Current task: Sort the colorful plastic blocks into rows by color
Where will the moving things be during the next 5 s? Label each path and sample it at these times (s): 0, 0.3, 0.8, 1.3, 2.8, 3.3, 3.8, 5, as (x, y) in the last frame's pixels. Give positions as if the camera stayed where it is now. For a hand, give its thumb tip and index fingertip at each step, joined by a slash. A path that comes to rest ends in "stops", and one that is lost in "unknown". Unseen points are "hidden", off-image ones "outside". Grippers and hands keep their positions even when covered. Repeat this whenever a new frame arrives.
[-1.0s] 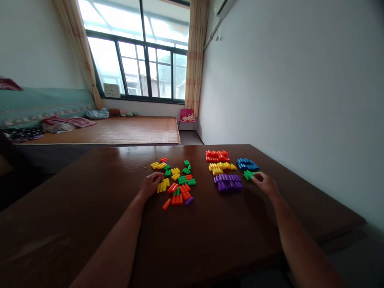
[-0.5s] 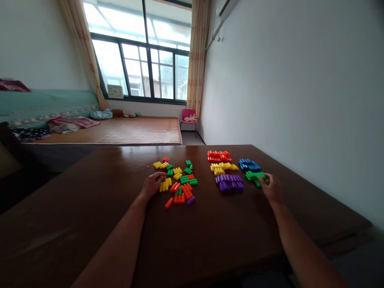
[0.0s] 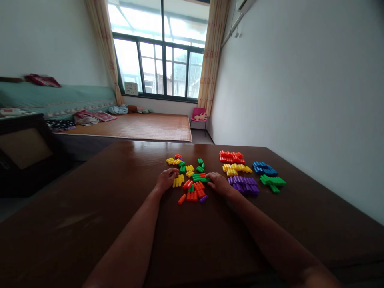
green two-stud block: (205, 180) (223, 169) (286, 189) (280, 188) stops
green three-stud block: (196, 178) (196, 178) (196, 178) (196, 178) (202, 167) (207, 153) (295, 184) (286, 190)
orange two-stud block: (202, 175) (202, 175) (202, 175) (202, 175) (199, 173) (181, 168) (179, 171) (178, 178)
right hand: (208, 184)/(205, 180) (226, 174)/(226, 168) (284, 192)/(288, 191) (281, 188)/(282, 188) (201, 167)/(204, 168) (207, 156)/(207, 156) (297, 182)/(300, 184) (198, 168)/(194, 165)

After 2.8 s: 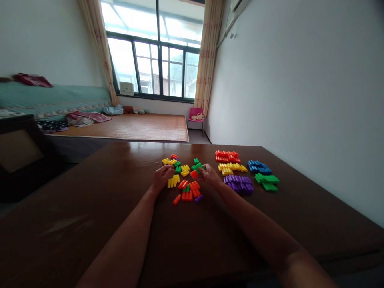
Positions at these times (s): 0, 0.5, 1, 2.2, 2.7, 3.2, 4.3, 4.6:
green three-stud block: (197, 167) (202, 153) (289, 182) (280, 188) stops
orange two-stud block: (194, 174) (176, 169) (174, 172) (173, 179) stops
green two-stud block: (196, 169) (196, 169) (196, 169) (194, 168) (202, 176) (220, 168) (264, 183) (264, 183)
right hand: (197, 167)/(200, 168) (202, 157)/(203, 156) (291, 180)/(294, 182) (194, 169)/(190, 166) (207, 176)/(198, 176) (223, 174)/(221, 167) (216, 169)/(211, 166) (197, 162)/(199, 161)

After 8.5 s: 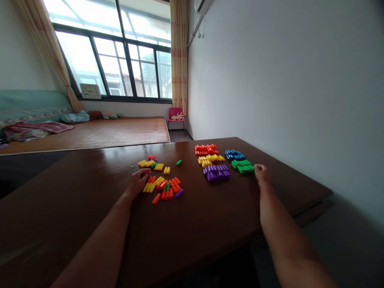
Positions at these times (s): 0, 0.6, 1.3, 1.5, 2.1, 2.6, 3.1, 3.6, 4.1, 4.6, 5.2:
small green block: (253, 167) (242, 169) hidden hidden hidden hidden hidden hidden hidden hidden hidden
green plastic block: (153, 166) (153, 166) (152, 170) (152, 172) (159, 164) (256, 163) (253, 167) (253, 167) (252, 167) (254, 168) (251, 170)
yellow plastic block: (149, 163) (149, 163) (149, 163) (150, 167) (153, 177) stops
right hand: (254, 166)/(254, 166) (192, 168)/(190, 165) (156, 171)/(155, 166) (158, 174)/(150, 168) (161, 169)/(159, 163) (255, 162)/(258, 162) (256, 167)/(256, 166) (258, 169)/(256, 167) (255, 168)/(256, 168) (260, 171)/(257, 167) (202, 180)/(197, 177)

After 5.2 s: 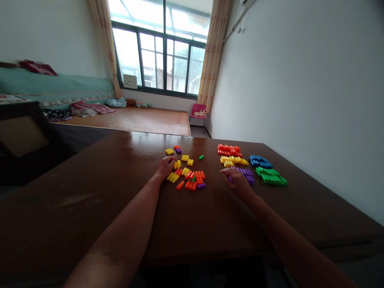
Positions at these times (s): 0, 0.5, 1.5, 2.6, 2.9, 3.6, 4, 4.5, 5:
orange three-stud block: (200, 181) (197, 177) (194, 160) (200, 162) (201, 168) (202, 172) (233, 145) (229, 148) hidden
orange two-stud block: (200, 174) (196, 170) (193, 166) (197, 171) stops
left hand: (174, 161)/(177, 160) (173, 162)/(177, 160) (193, 164)/(191, 161) (191, 167)/(196, 159) (189, 166)/(199, 160) (186, 166)/(192, 159) (182, 162)/(186, 159) (177, 159)/(180, 154) (161, 154)/(164, 154)
right hand: (225, 177)/(220, 173) (193, 172)/(196, 167) (196, 165)/(198, 158) (204, 162)/(202, 161) (205, 165)/(205, 164) (204, 173)/(203, 170) (231, 147)/(232, 146) (228, 147)/(232, 148) unknown

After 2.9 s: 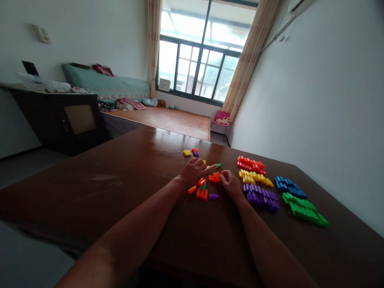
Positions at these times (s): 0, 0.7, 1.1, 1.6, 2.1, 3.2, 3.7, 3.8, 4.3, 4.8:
orange three-stud block: (217, 176) (217, 181) (256, 160) (251, 162) hidden (261, 164) stops
purple plastic block: (196, 154) (196, 154) (196, 154) (196, 154) (196, 154) (217, 158) (266, 187) (266, 190) (269, 193) (269, 193)
left hand: (205, 171)/(216, 167) (202, 170)/(209, 164) (198, 166)/(203, 163) (194, 161)/(198, 157) (179, 153)/(182, 153) (180, 155)/(183, 153) (181, 155)/(183, 154) (181, 155)/(184, 154) stops
right hand: (221, 175)/(222, 173) (218, 182)/(219, 179) (254, 161)/(256, 161) (250, 161)/(254, 163) unknown

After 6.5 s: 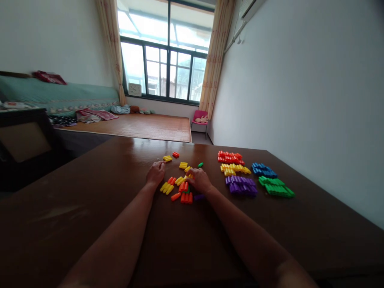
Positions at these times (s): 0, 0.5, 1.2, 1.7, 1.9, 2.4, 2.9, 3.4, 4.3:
yellow plastic block: (188, 177) (244, 169) (243, 170) (240, 169) (240, 169) hidden hidden hidden hidden
yellow three-stud block: (179, 181) (179, 181) (179, 181) (179, 181) (180, 182) (219, 159) (240, 168) stops
right hand: (187, 178)/(188, 175) (245, 170)/(245, 167) (246, 173)/(245, 174) (193, 176)/(186, 173) (184, 180)/(178, 178) (221, 162)/(221, 159) (241, 170)/(243, 171) (238, 161)/(240, 166) (166, 199)/(163, 189)

